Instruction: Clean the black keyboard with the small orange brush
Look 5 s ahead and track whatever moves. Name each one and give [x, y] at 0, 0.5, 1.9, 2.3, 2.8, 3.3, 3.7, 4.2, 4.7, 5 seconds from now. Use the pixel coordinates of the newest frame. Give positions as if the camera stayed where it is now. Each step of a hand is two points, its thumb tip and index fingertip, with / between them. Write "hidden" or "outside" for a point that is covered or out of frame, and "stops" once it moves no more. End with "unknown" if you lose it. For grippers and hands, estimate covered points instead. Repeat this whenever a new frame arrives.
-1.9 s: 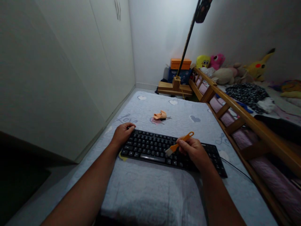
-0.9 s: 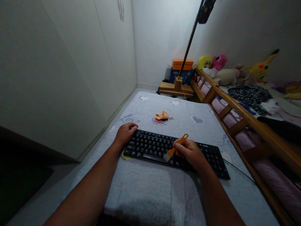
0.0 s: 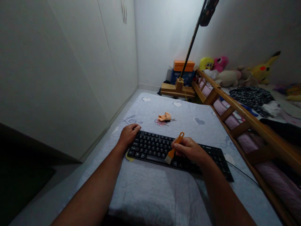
small orange brush: [174, 148] [186, 133] [177, 137] [173, 144] [178, 135] [176, 135] [177, 135] [168, 144] [174, 138] [167, 143]
right hand: [172, 146]/[173, 150] [183, 131]/[181, 133] [175, 135]/[173, 137] [172, 140]/[171, 143] [175, 134]/[173, 134] [173, 133]/[172, 134] [174, 133]/[173, 134] [167, 142]/[166, 144] [172, 137]/[170, 138] [166, 141]/[164, 143]

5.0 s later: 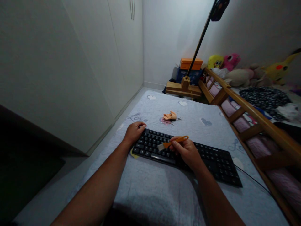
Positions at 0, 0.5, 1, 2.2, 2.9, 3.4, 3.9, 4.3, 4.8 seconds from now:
small orange brush: [173, 143] [171, 145] [174, 131] [165, 133] [168, 128] [162, 140] [167, 128] [164, 131] [161, 136]
right hand: [172, 141]/[170, 142] [169, 142]/[168, 144] [172, 130]/[171, 131] [163, 132]/[164, 135] [166, 127]/[165, 130] [160, 137]/[161, 140] [165, 127]/[164, 129] [162, 129]/[162, 134] [159, 134]/[159, 137]

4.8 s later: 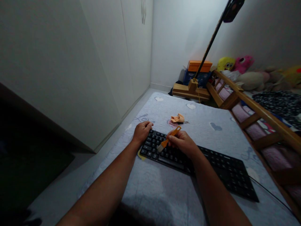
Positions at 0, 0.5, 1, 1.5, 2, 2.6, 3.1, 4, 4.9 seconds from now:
small orange brush: [169, 139] [173, 132] [175, 129] [173, 130] [172, 130] [163, 134] [160, 131] [160, 129] [166, 127]
left hand: [152, 124]/[153, 128] [152, 124]/[153, 128] [152, 124]/[153, 127] [152, 123]/[153, 127] [152, 123]/[153, 127] [150, 122]/[152, 126] [149, 121]/[152, 125] [148, 121]/[151, 125] [158, 131]/[159, 127]
right hand: [167, 136]/[168, 140] [171, 131]/[170, 132] [173, 128]/[171, 129] [170, 129]/[169, 130] [169, 129]/[167, 130] [162, 131]/[161, 133] [158, 129]/[158, 131] [159, 127]/[157, 130] [165, 126]/[166, 127]

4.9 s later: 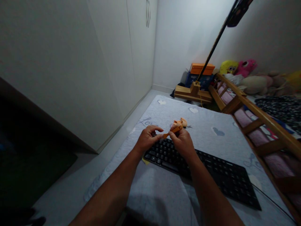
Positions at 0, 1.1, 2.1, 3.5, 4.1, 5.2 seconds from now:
small orange brush: [170, 133] [159, 135] [167, 139] [168, 141] [142, 134] [152, 141]
left hand: [162, 136]/[163, 132] [161, 132]/[160, 133] [169, 136]/[168, 139] [169, 138]/[167, 141] [146, 132]/[145, 135] [154, 138]/[153, 141]
right hand: [169, 132]/[170, 132] [239, 161]/[236, 159] [255, 180]/[252, 179] stops

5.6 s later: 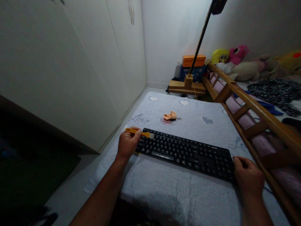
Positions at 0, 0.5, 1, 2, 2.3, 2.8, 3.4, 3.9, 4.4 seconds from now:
small orange brush: [140, 133] [154, 138] [128, 133] [130, 132] [152, 141] [135, 137] [144, 140] [135, 135] [144, 140]
left hand: [142, 130]/[141, 133] [155, 135]/[155, 138] [130, 132]/[131, 134] [134, 132]/[134, 132] [153, 139]/[153, 140] [137, 135]/[137, 137] [146, 136]/[145, 138] [136, 133]/[135, 134] [145, 136]/[145, 138]

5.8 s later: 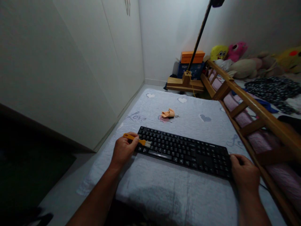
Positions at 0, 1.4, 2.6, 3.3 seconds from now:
small orange brush: [137, 140] [134, 139] [122, 136] [143, 147]
left hand: [139, 137]/[139, 139] [135, 136]/[135, 138] [125, 134]/[125, 135] [144, 143]/[144, 145]

